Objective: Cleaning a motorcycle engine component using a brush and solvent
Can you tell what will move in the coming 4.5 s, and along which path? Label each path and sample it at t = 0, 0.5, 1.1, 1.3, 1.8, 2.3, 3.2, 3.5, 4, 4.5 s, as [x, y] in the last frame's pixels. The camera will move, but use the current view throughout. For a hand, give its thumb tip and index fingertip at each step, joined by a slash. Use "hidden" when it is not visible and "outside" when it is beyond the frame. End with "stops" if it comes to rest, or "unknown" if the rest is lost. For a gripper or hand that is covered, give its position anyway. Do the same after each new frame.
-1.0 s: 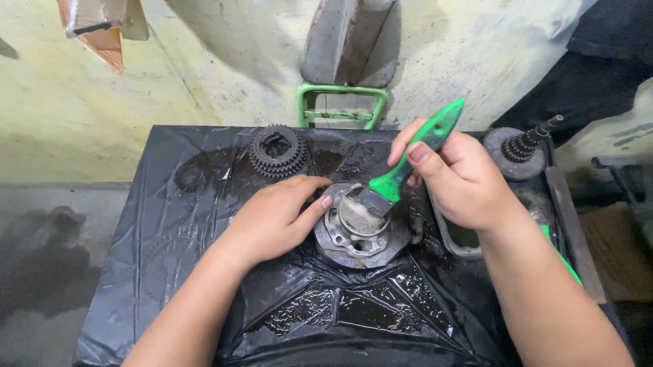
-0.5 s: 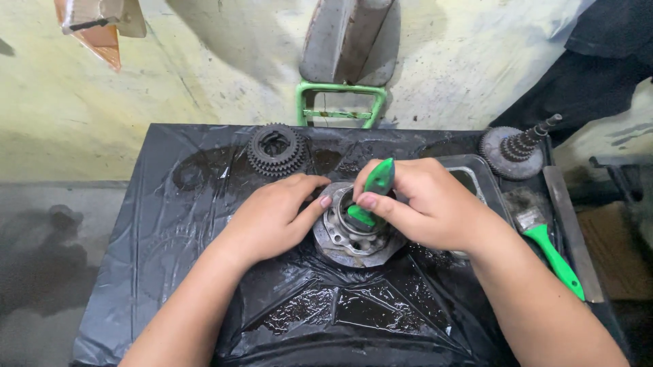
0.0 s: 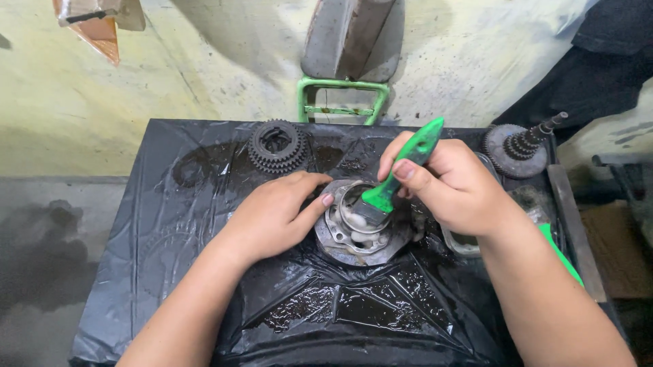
green and dark grey handled paintbrush: [395, 178] [419, 157] [374, 178] [388, 170] [388, 183] [395, 173] [393, 189] [390, 177] [429, 172] [379, 197]
right hand: [395, 165]/[383, 178] [420, 141]/[415, 147] [354, 180]/[366, 177] [374, 165]/[381, 167] [364, 175]/[402, 186] [379, 156]/[402, 178] [379, 181]/[388, 189] [378, 167]/[386, 175] [422, 150]/[426, 165] [367, 181]/[373, 194]

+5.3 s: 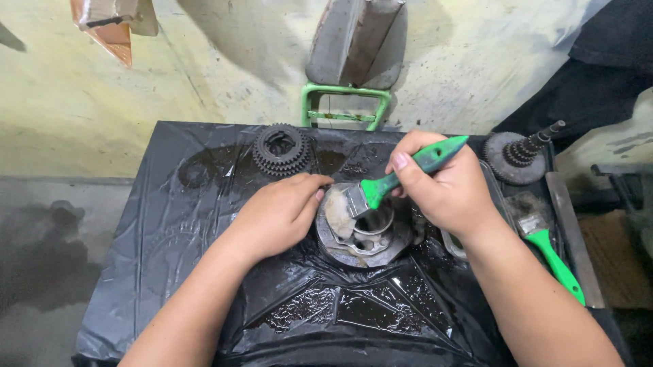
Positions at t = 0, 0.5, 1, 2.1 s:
green and dark grey handled paintbrush: [394, 182] [410, 162] [449, 136] [395, 150]
left hand: [319, 191]/[331, 183] [318, 194]/[329, 185] [318, 195]/[328, 182] [288, 166]/[304, 149]
right hand: [397, 153]/[390, 173] [420, 129]/[412, 151] [463, 100]/[454, 126] [406, 123]/[394, 139]

